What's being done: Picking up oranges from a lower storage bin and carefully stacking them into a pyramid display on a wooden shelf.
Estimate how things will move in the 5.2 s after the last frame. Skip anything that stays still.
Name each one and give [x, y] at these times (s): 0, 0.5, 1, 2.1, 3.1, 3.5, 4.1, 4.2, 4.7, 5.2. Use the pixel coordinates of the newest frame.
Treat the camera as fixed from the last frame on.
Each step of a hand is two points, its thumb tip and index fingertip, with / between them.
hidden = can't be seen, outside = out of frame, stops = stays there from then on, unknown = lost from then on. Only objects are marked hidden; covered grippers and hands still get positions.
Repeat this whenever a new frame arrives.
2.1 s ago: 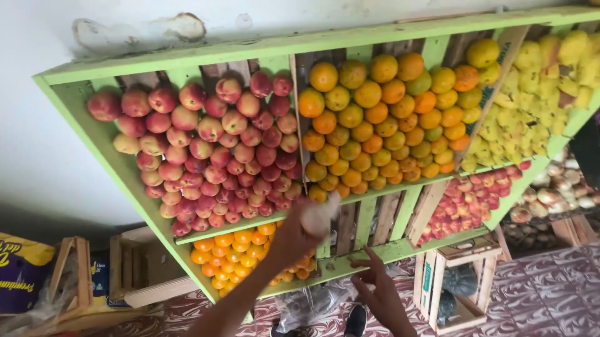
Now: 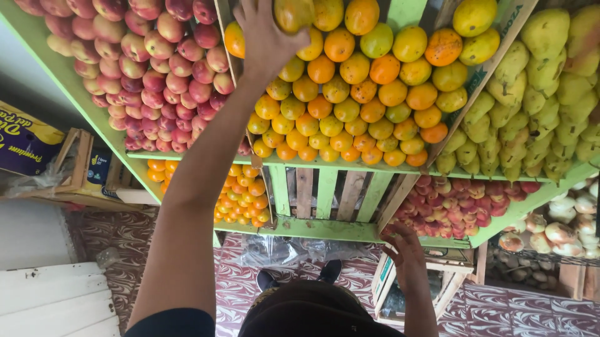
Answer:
greenish mottled orange: hidden [353, 230] [298, 99] [289, 16] stops
yellow-orange orange: hidden hidden [358, 226] [251, 21] [254, 12] stops
deep-colored blemished orange: [339, 44] [339, 44] [339, 44] [339, 44] [339, 44] [343, 51] [349, 55] [362, 50] outside outside
right hand: [398, 237]/[395, 225] [368, 215]/[351, 209] [372, 219]/[357, 215] [356, 228]/[345, 220] [358, 244]/[351, 234] [356, 243]/[349, 232] [360, 244]/[352, 231] [361, 244]/[352, 232] [369, 245]/[361, 235] [367, 245]/[359, 236]

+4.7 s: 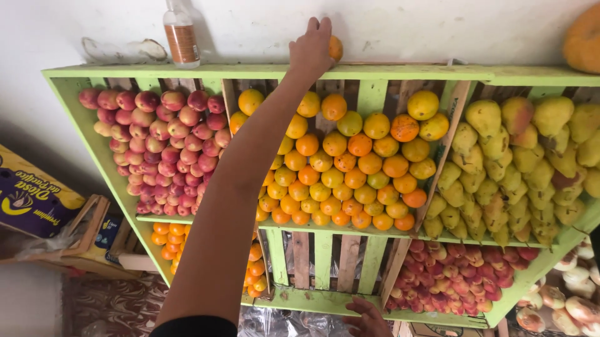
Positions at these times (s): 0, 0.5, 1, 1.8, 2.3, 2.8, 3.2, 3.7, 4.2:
bright round orange: [334, 107] [334, 107] [334, 107] [331, 108] [323, 124] [320, 125] stops
large yellow orange: [423, 105] [423, 105] [423, 105] [423, 105] [423, 105] [423, 105] [425, 100] [333, 99] [331, 105]
left hand: [332, 57]/[325, 25] [251, 146]/[245, 141] [250, 169]/[247, 148] [312, 107]/[335, 91] [332, 135]/[331, 116] [352, 125]/[338, 104] [427, 118]/[437, 94] [345, 109]/[344, 94] [329, 114]/[312, 89]
right hand: [361, 311]/[354, 300] [356, 309]/[349, 300] [336, 313]/[330, 305] [357, 314]/[351, 304] [354, 310]/[347, 300] [351, 317]/[342, 307] [367, 324]/[358, 313] [378, 321]/[369, 312] [369, 323]/[359, 314]

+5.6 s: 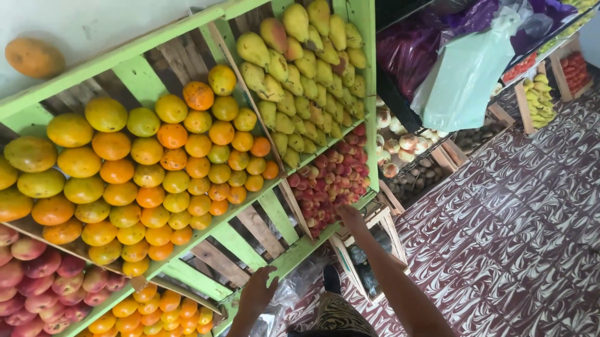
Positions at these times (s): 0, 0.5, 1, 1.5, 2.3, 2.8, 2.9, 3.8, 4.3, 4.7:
mostly brown rotten pear: [341, 66] [341, 66] [341, 66] [341, 66] [341, 74] [341, 75] [344, 73] [356, 102] [361, 106] [371, 119]
yellow-green pear: [320, 15] [320, 15] [320, 15] [320, 15] [320, 15] [320, 15] [320, 15] [322, 22] [327, 28] [327, 48]
left hand: [279, 277]/[277, 267] [332, 103]/[337, 90] [333, 79]/[341, 59] [352, 68]/[345, 56] [333, 71]/[340, 56] [334, 68]/[341, 53] [334, 68]/[341, 53] [341, 75]/[350, 54] [356, 58]/[354, 40] [332, 52]/[334, 37]
right hand: [336, 205]/[336, 207] [351, 87]/[351, 91] [357, 76]/[354, 83] [349, 88]/[353, 70] [332, 84]/[342, 58] [341, 88]/[334, 58] [343, 86]/[338, 56] [366, 105]/[358, 95] [371, 111]/[364, 93] [381, 122]/[371, 106]

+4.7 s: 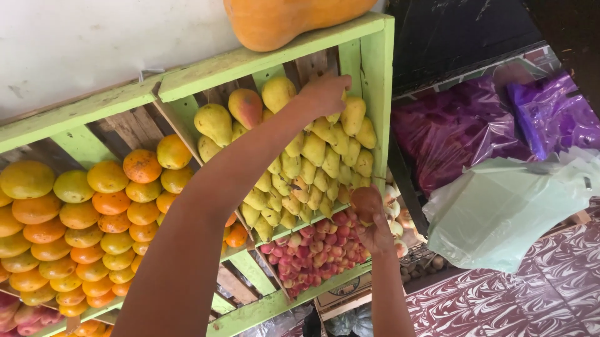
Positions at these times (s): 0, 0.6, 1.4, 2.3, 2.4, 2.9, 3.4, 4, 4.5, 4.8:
mostly brown rotten pear: [367, 203] [360, 219] [357, 248] [352, 259] [352, 261] [343, 263] [341, 268] [339, 245] [334, 248] [330, 249]
yellow pear with red blush and brown spot: [246, 108] [246, 108] [246, 108] [308, 77] [312, 80] [310, 83] [313, 78] [336, 130] [343, 273] [346, 279]
plump yellow-green pear: [278, 94] [278, 86] [359, 69] [352, 76] stops
left hand: [342, 109]/[349, 91] [304, 104]/[295, 80] [366, 77]/[356, 55] [330, 83]/[315, 64] [330, 95]/[311, 60] [316, 120]/[304, 65] [330, 106]/[311, 46] [336, 160]/[338, 113] [332, 276]/[350, 244] [238, 134]/[219, 103]
right hand: [377, 212]/[375, 184] [371, 224]/[363, 207] [366, 254]/[363, 232] [361, 266]/[357, 244] [362, 266]/[359, 245] [353, 266]/[351, 244] [351, 275]/[350, 247] [365, 242]/[344, 232] [353, 236]/[340, 228] [353, 247]/[336, 240]

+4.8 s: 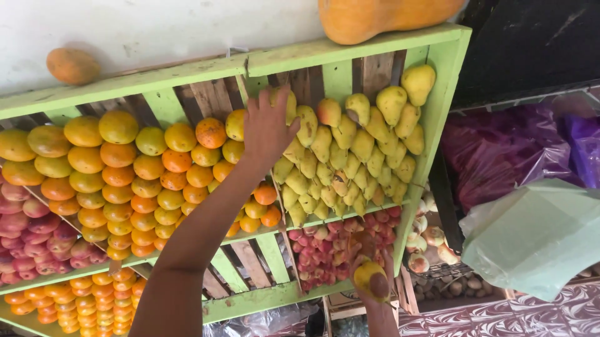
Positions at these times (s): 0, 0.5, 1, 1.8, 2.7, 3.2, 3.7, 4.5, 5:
mostly brown rotten pear: [362, 247] [365, 258] [385, 292] outside outside outside outside hidden hidden
yellow pear with red blush and brown spot: [371, 280] [373, 291] [392, 331] outside outside outside outside hidden hidden
large yellow-green pear: [280, 103] [369, 90] hidden hidden hidden hidden hidden hidden hidden
left hand: [295, 121]/[286, 90] [378, 103]/[375, 74] unknown
right hand: [383, 250]/[366, 240] [386, 261]/[369, 252] [407, 297]/[384, 282] outside outside unknown

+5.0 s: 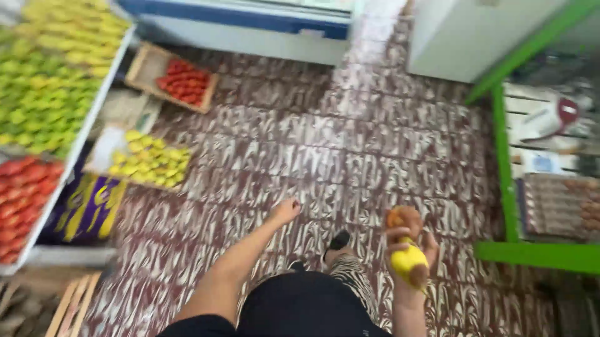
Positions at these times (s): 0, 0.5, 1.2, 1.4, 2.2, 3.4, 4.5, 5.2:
mostly brown rotten pear: [404, 223] [471, 10] outside outside outside outside outside outside
yellow pear with red blush and brown spot: [410, 263] [469, 47] outside outside outside outside outside outside
left hand: [300, 209]/[301, 208] [447, 70]/[470, 36] outside outside outside outside outside outside
right hand: [429, 234]/[407, 213] [480, 9]/[467, 11] outside outside outside outside outside outside

